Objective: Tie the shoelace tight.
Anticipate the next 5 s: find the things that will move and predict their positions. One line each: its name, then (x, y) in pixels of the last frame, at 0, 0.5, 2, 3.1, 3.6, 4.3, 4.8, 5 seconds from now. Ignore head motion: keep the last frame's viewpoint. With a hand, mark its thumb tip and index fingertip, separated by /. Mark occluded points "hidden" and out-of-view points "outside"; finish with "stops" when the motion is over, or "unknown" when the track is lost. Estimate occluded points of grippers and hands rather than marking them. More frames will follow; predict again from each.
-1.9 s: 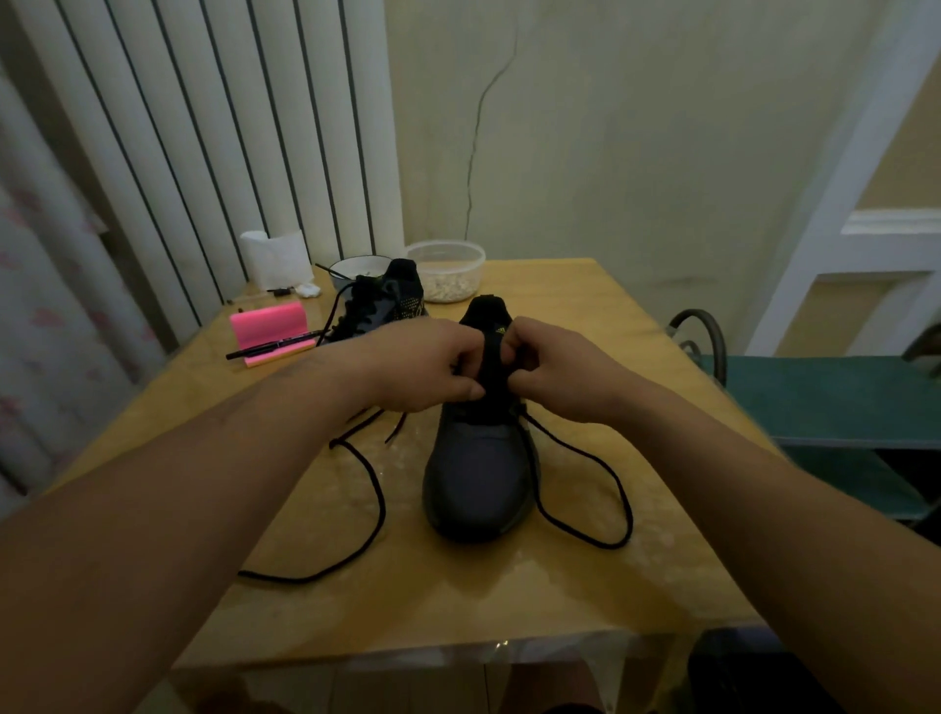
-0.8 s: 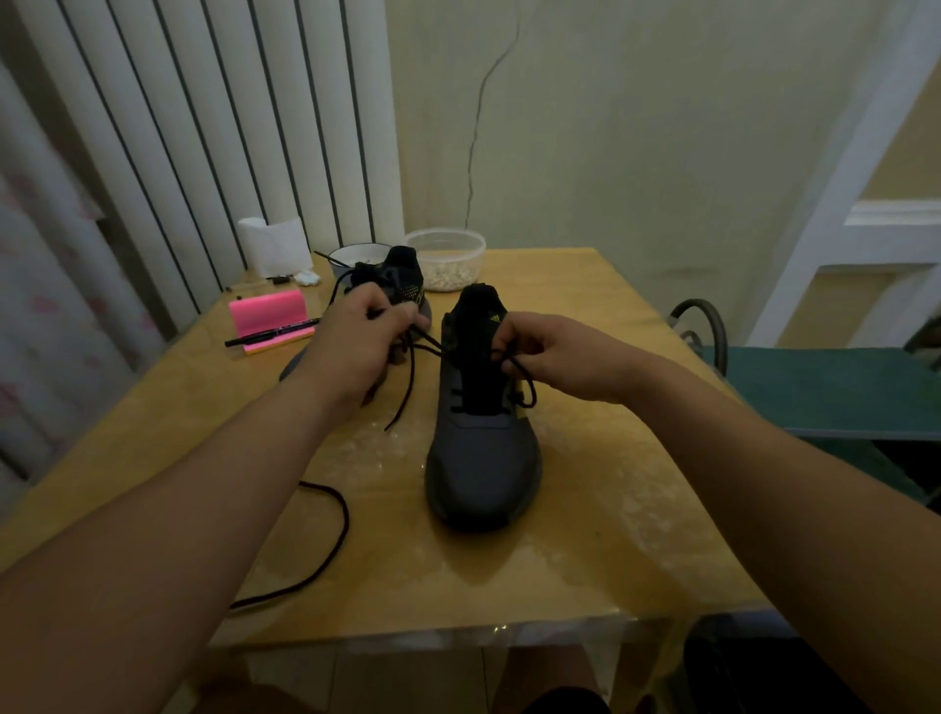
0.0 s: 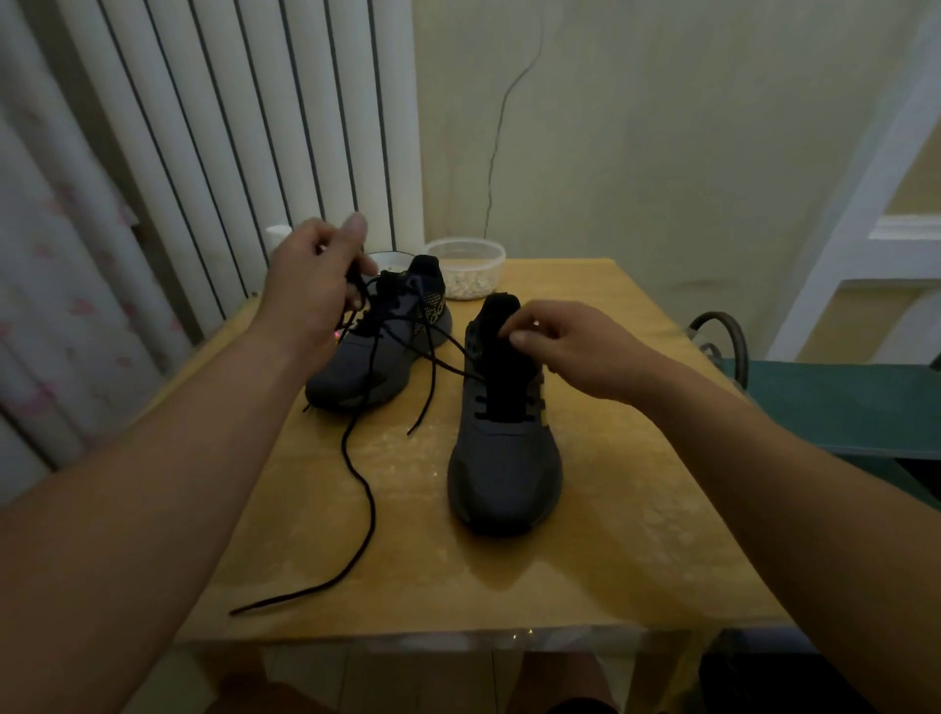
black shoelace: (434, 359) (437, 360) (411, 413) (445, 407) (452, 370) (426, 402) (463, 403) (465, 401)
left hand: (360, 221)/(358, 249) (426, 265)/(416, 303) (397, 299)/(418, 310) (443, 298)/(459, 318) (422, 411)/(404, 440) (422, 259)/(451, 261) (450, 388)/(452, 403) (456, 390)/(452, 406)
right hand: (514, 331)/(501, 329) (443, 298)/(430, 302) (404, 322)/(409, 346) (434, 269)/(439, 326) (505, 238)/(484, 249) (433, 342)/(424, 362) (494, 371)/(489, 371) (492, 376)/(489, 372)

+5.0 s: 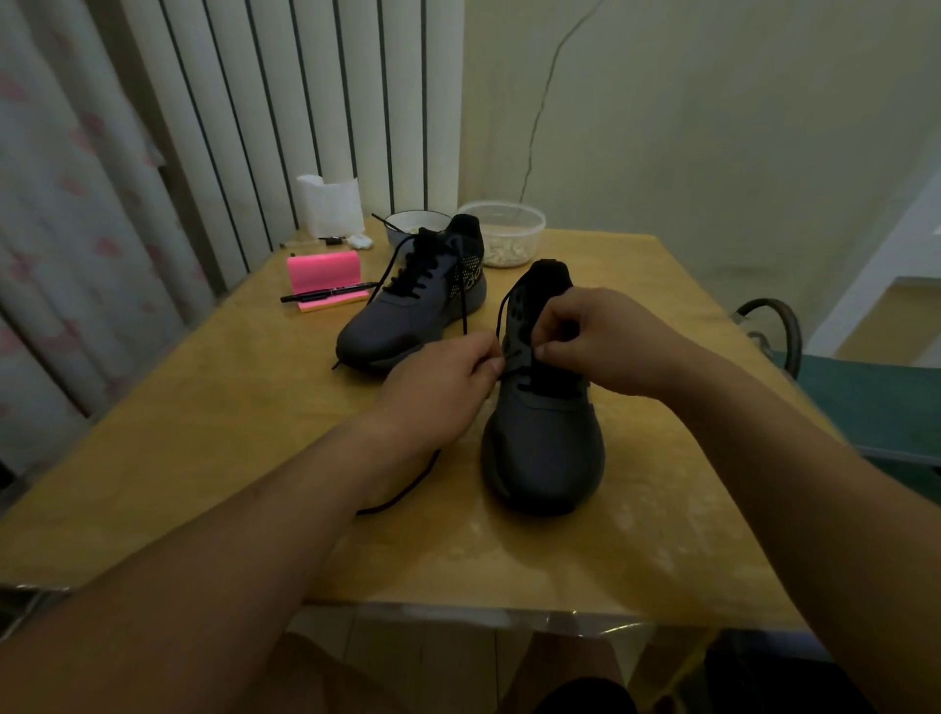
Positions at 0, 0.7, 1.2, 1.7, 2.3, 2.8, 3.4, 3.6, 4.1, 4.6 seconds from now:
black shoelace: (509, 371) (519, 366) (522, 365) (518, 368) (519, 364) (528, 354) (552, 379) (584, 344) (559, 366) (599, 366)
left hand: (500, 358)/(495, 375) (510, 339)/(499, 356) (515, 340)/(508, 359) (509, 345)/(504, 363) (508, 346)/(502, 362) (534, 377)/(487, 322) (533, 380)/(483, 318) (533, 380)/(480, 320) (534, 382)/(474, 316) (533, 380)/(469, 319)
right hand: (539, 347)/(536, 343) (545, 343)/(528, 333) (547, 343)/(534, 335) (542, 351)/(543, 335) (529, 350)/(515, 342) (569, 329)/(562, 338) (571, 378)/(595, 399) (665, 322)/(653, 341) (577, 351)/(595, 385) (742, 308)/(757, 335)

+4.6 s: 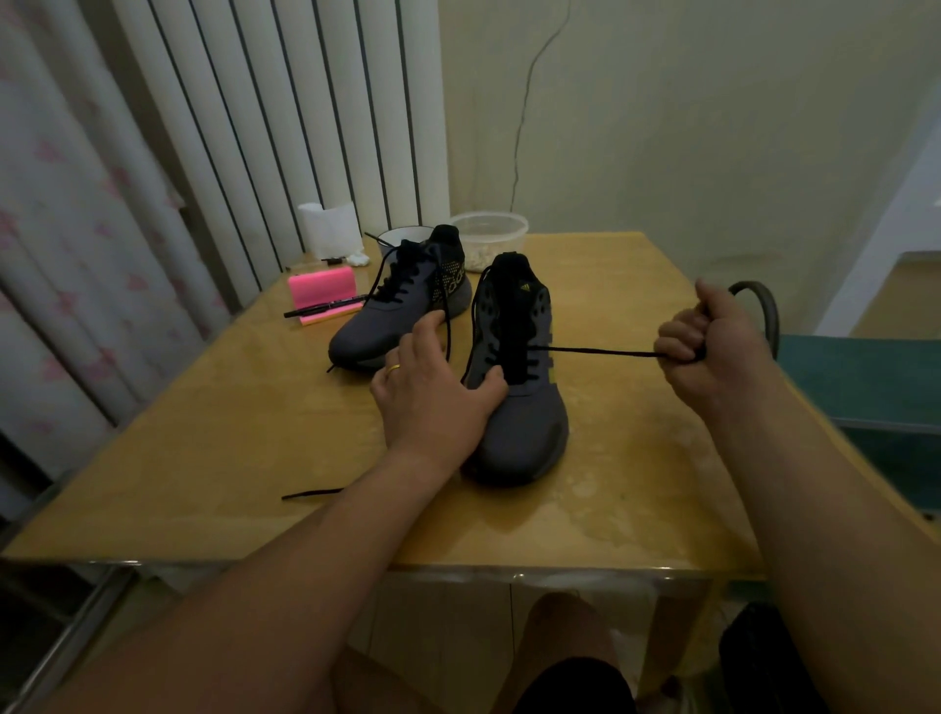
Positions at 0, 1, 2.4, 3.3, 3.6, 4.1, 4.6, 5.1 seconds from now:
black shoelace: (566, 350) (553, 350) (606, 346) (571, 368) (571, 385) (562, 398) (566, 399) (570, 396)
left hand: (497, 364)/(439, 314) (499, 372)/(477, 341) (529, 349)/(525, 357) (500, 291)/(505, 309) (561, 268)/(560, 282) (483, 344)/(479, 336) (517, 343)/(530, 347) (522, 345)/(535, 346)
right hand: (692, 285)/(705, 309) (511, 283)/(524, 280) (696, 217)/(687, 229) (617, 252)/(594, 256) (559, 251)/(529, 247) (607, 307)/(590, 326) (565, 339)/(560, 340) (555, 336)/(559, 346)

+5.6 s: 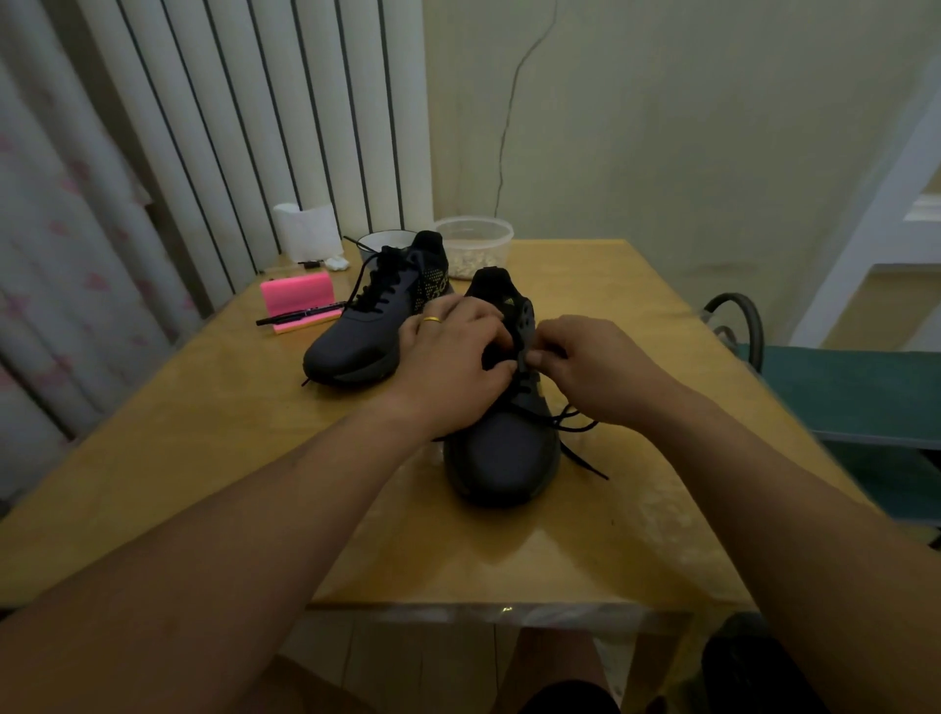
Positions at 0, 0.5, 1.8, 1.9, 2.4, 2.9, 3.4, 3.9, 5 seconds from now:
dark gray sneaker: (501, 400) (490, 402) (491, 406) (492, 407) (484, 401) (480, 401) (481, 400) stops
black shoelace: (553, 417) (544, 420) (481, 410) (474, 408) (461, 345) (428, 324) (474, 366) (438, 336) (490, 392)
left hand: (515, 358)/(513, 345) (518, 344)/(517, 353) (504, 351)/(495, 354) (503, 356)/(494, 359) (353, 277)/(339, 279) (381, 267)/(373, 298) (453, 348)/(420, 341) (332, 278)/(323, 296) (475, 239)/(457, 270)
right hand: (531, 351)/(537, 366) (526, 349)/(531, 364) (505, 375)/(530, 370) (495, 374)/(531, 365) (491, 380)/(513, 387) (498, 373)/(514, 381) (497, 381)/(520, 393) (520, 380)/(518, 390) (450, 283)/(438, 253)

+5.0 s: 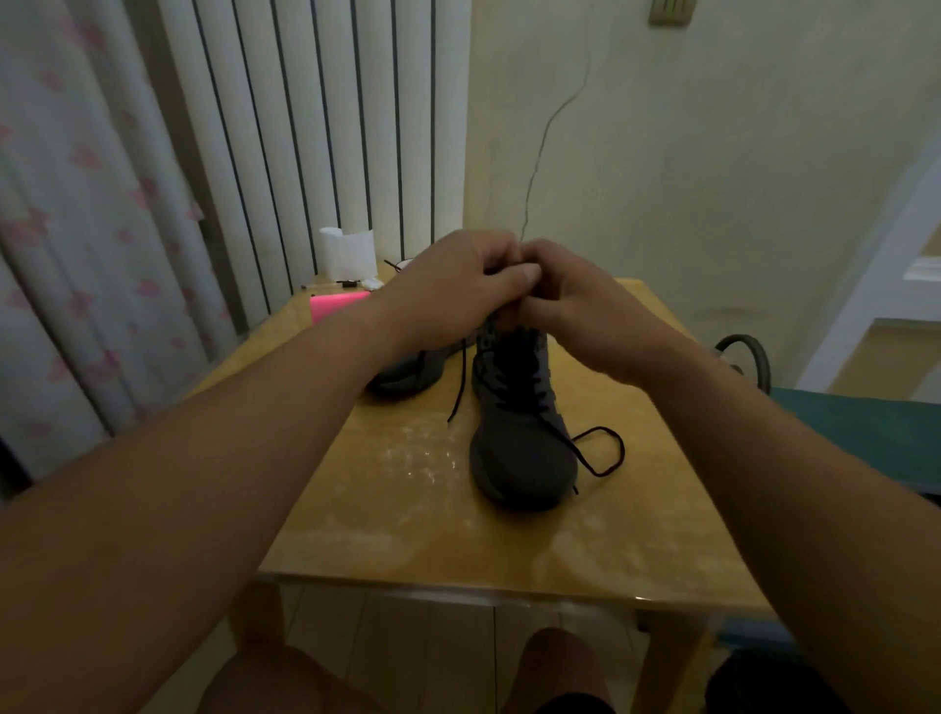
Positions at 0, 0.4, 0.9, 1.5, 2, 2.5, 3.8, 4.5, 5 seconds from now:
dark gray sneaker: (520, 411) (520, 411) (520, 411) (520, 411) (520, 411) (526, 413) (537, 414) stops
black shoelace: (535, 400) (562, 385) (583, 396) (583, 430) (591, 439) (586, 432) stops
left hand: (531, 270)/(514, 294) (493, 295)/(485, 317) (522, 315)/(522, 335) (537, 308)/(517, 323) (537, 296)/(531, 306) (525, 345)/(508, 344) (526, 318)/(539, 317) (527, 320)/(540, 319) (534, 318)/(542, 324)
right hand: (507, 305)/(497, 280) (617, 334)/(621, 352) (623, 404)/(624, 425) (569, 350)/(552, 354) (558, 325)/(543, 336) (556, 310)/(545, 324) (580, 321)/(570, 333) (581, 346)/(579, 358) (570, 366)/(571, 377)

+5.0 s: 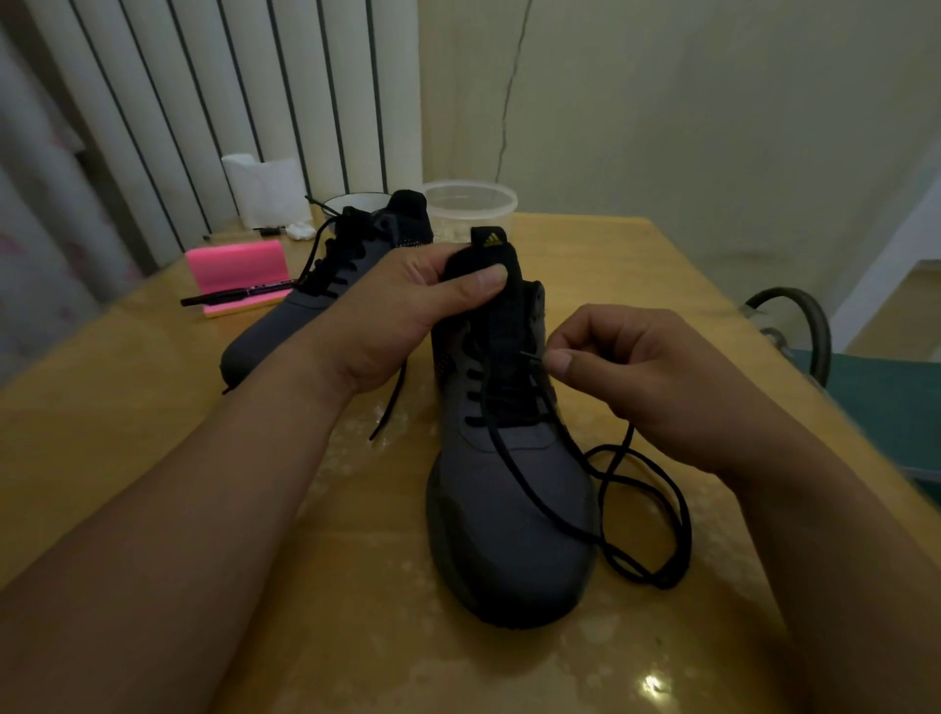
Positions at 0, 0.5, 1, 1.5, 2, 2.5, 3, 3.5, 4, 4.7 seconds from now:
dark gray sneaker: (506, 439) (518, 436) (525, 434) (519, 435) (513, 434) stops
black shoelace: (591, 465) (597, 461) (598, 461) (583, 463) (594, 466) (597, 462) (524, 378) (496, 391) (482, 373) (529, 396)
left hand: (496, 276)/(510, 285) (500, 279)/(507, 293) (500, 275)/(509, 296) (518, 283)/(515, 279) (487, 357)/(490, 346) (445, 302)/(452, 325) (394, 318)/(361, 378) (415, 376)/(393, 416) (341, 357)/(333, 352) (490, 413)/(522, 325)
right hand: (555, 357)/(557, 375) (557, 341)/(556, 361) (534, 341)/(541, 348) (520, 350)/(517, 367) (517, 355)/(512, 366) (537, 339)/(537, 358) (623, 279)/(590, 272) (600, 291)/(563, 306) (555, 336)/(545, 361) (519, 383)/(534, 385)

